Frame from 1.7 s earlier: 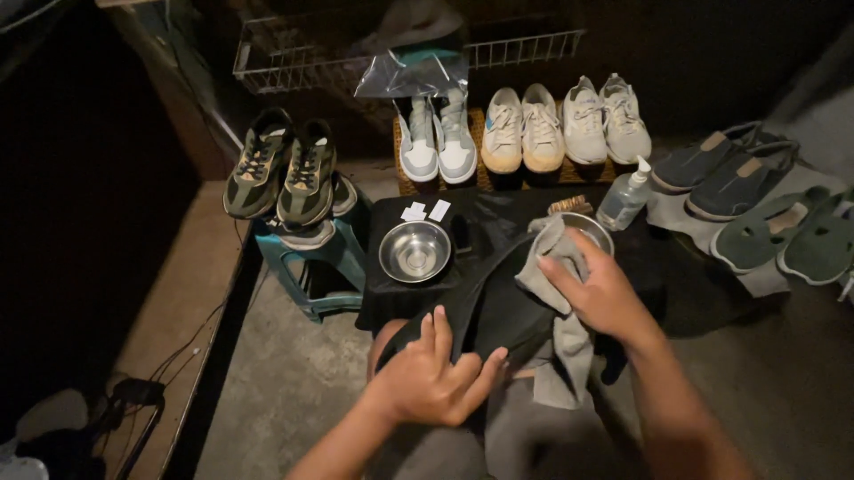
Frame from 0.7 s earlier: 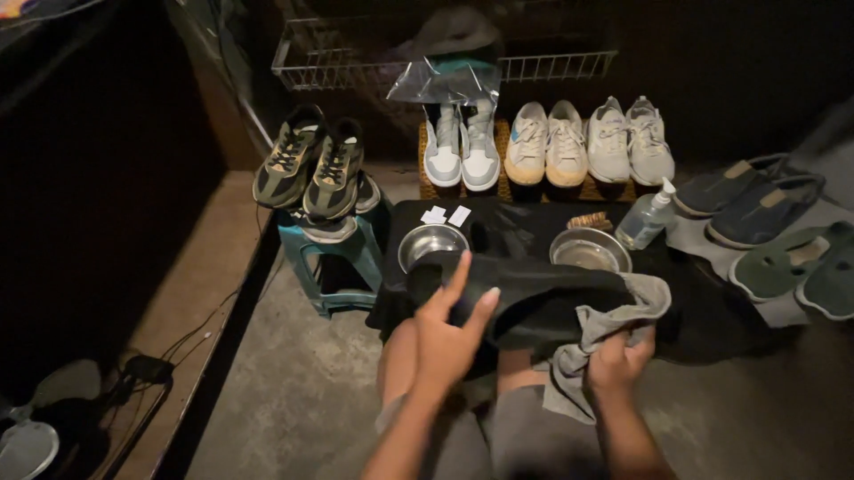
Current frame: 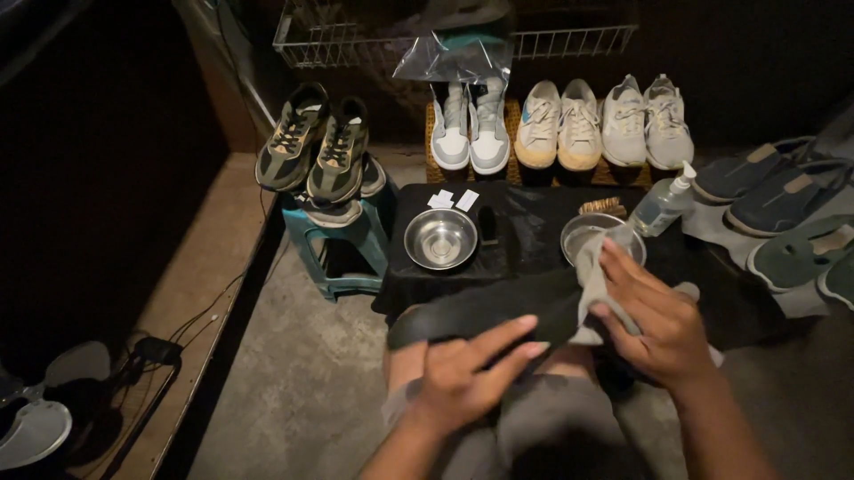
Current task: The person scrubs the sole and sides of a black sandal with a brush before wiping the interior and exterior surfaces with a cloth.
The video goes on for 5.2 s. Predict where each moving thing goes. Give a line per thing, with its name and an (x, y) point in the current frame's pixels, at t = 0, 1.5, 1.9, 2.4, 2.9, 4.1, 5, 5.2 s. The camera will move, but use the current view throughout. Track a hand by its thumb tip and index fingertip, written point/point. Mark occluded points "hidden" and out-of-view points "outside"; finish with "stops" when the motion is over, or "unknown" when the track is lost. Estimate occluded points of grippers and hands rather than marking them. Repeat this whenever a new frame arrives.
black slide sandal: (504, 312) (498, 300) (518, 286) (504, 261) (520, 291) (494, 272) (486, 300) (488, 308)
gray cloth: (603, 291) (577, 264) (593, 265) (556, 278) (577, 267) (517, 317) (503, 322) (527, 310)
left hand: (533, 345)/(535, 336) (535, 325)/(524, 305) (502, 301)/(479, 280) (450, 281)/(443, 276) (467, 297)/(466, 291) (456, 272)/(450, 262) (442, 346)/(469, 271) (443, 382)/(461, 286)
right hand: (594, 306)/(599, 268) (567, 296)/(560, 263) (609, 248)/(618, 227) (549, 293)/(535, 287) (577, 261)/(578, 250) (515, 339)/(498, 323) (514, 296)/(510, 275) (521, 280)/(515, 266)

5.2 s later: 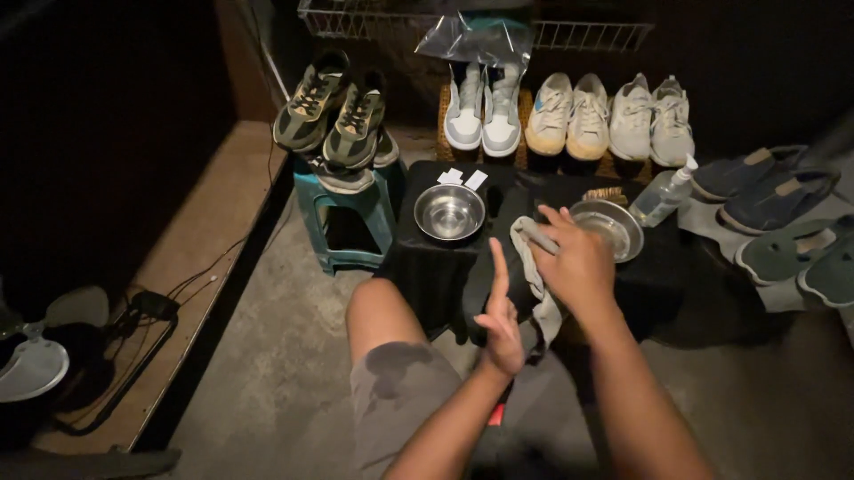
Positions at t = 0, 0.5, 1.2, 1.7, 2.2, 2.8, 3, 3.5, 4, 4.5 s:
black slide sandal: (503, 260) (506, 265) (524, 255) (537, 252) (522, 266) (518, 271) (511, 267) (536, 311) (498, 255) (546, 307)
gray cloth: (534, 273) (514, 278) (560, 297) (546, 307) (547, 309) (542, 314) (541, 317) (573, 219) (526, 317) (623, 262)
left hand: (459, 321)/(476, 242) (444, 334)/(471, 233) (412, 278)/(433, 241) (488, 248)/(484, 232) (534, 283)/(545, 251) (534, 271)/(536, 256) (527, 272)/(532, 261) (539, 280)/(553, 260) (490, 229)/(486, 202) (576, 336)/(610, 300)
right hand: (530, 245)/(525, 231) (510, 271)/(513, 248) (569, 284)/(558, 294) (558, 275)/(560, 258) (548, 279)/(543, 299) (547, 309)/(544, 282) (542, 312)/(542, 295) (570, 227)/(581, 235) (518, 339)/(526, 337) (625, 252)/(614, 263)

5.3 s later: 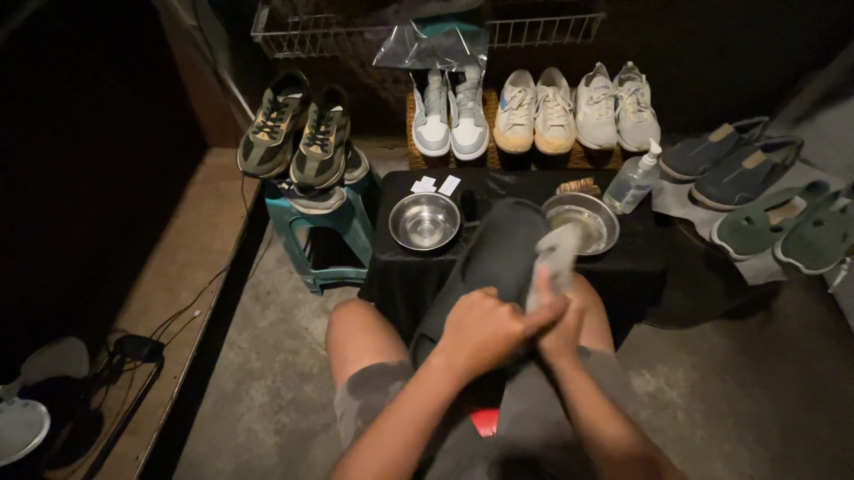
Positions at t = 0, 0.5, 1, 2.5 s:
black slide sandal: (483, 283) (451, 252) (458, 236) (510, 301)
gray cloth: (554, 264) (490, 318) (525, 333) (532, 384)
left hand: (527, 319)/(559, 312) (473, 230)/(474, 206) (479, 209)/(477, 192) (471, 335)/(479, 303)
right hand: (546, 294)/(545, 289) (487, 323)/(481, 309) (565, 311)/(570, 313) (538, 332)/(540, 261)

